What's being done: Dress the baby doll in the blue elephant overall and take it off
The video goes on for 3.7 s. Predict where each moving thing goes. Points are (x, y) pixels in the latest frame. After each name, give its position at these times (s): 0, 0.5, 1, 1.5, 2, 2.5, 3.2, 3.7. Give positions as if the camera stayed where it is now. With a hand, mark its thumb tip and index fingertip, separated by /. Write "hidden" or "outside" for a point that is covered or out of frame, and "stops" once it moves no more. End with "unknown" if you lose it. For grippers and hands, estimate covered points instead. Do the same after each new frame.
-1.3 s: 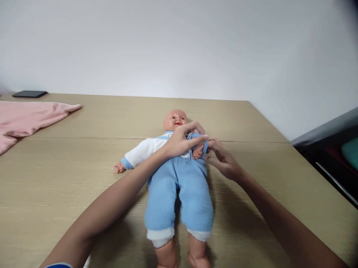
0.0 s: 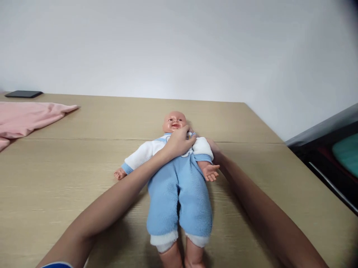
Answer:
left hand: (194, 136)/(192, 137) (187, 136)/(191, 133) (195, 138)/(190, 131) (157, 159)/(155, 161) (157, 153)/(155, 158) (154, 156)/(152, 156) (156, 264)/(158, 231) outside/(142, 239)

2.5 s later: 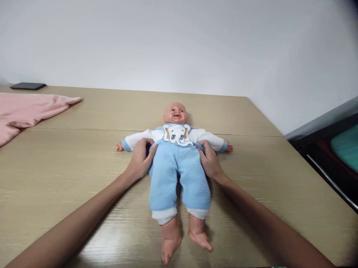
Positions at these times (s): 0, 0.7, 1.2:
left hand: (156, 146)/(154, 146) (158, 238)/(160, 210) (154, 251)/(146, 215)
right hand: (197, 147)/(198, 148) (203, 233)/(199, 210) (229, 204)/(234, 181)

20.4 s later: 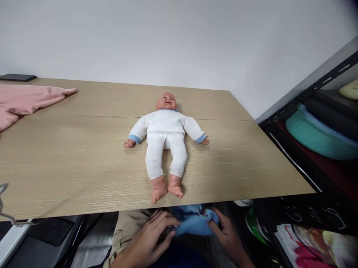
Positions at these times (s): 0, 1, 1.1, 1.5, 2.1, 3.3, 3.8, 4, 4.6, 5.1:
blue elephant overall: (194, 221) (181, 212) (177, 208) (184, 214) (190, 213) (164, 222) (159, 232) (160, 232) (160, 210) (161, 200)
left hand: (171, 233)/(180, 227) (168, 206)/(160, 216) (171, 205)/(160, 212) (173, 191)/(174, 178) (180, 229)/(178, 201) (151, 233)/(161, 215) outside/(143, 248) (133, 250)/(153, 231) (140, 229)/(157, 206) (152, 201)/(152, 198)

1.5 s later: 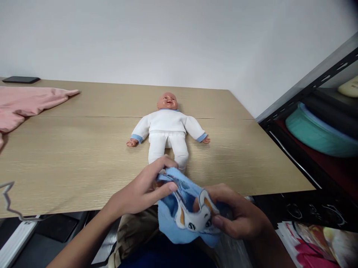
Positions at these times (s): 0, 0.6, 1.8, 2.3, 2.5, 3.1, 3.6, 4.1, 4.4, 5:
baby doll: (168, 133) (168, 133) (168, 133) (168, 133) (168, 133) (168, 133) (168, 133) (168, 133) (168, 133) (165, 125)
blue elephant overall: (186, 208) (193, 208) (167, 216) (163, 226) (164, 226) (164, 205) (164, 196) (164, 195) (164, 193) (161, 178)
left hand: (176, 187)/(177, 175) (183, 223)/(180, 197) (155, 226)/(165, 210) (138, 266)/(148, 241) (139, 241)/(157, 225) (145, 222)/(161, 202) (155, 197)/(155, 195) (153, 191)/(153, 180) (153, 191)/(154, 174) (150, 172)/(148, 159)
right hand: (212, 223)/(200, 218) (212, 222)/(213, 227) (185, 252)/(169, 222) (187, 267)/(156, 227) (179, 242)/(159, 217) (168, 219)/(155, 195) (160, 203)/(161, 183) unknown

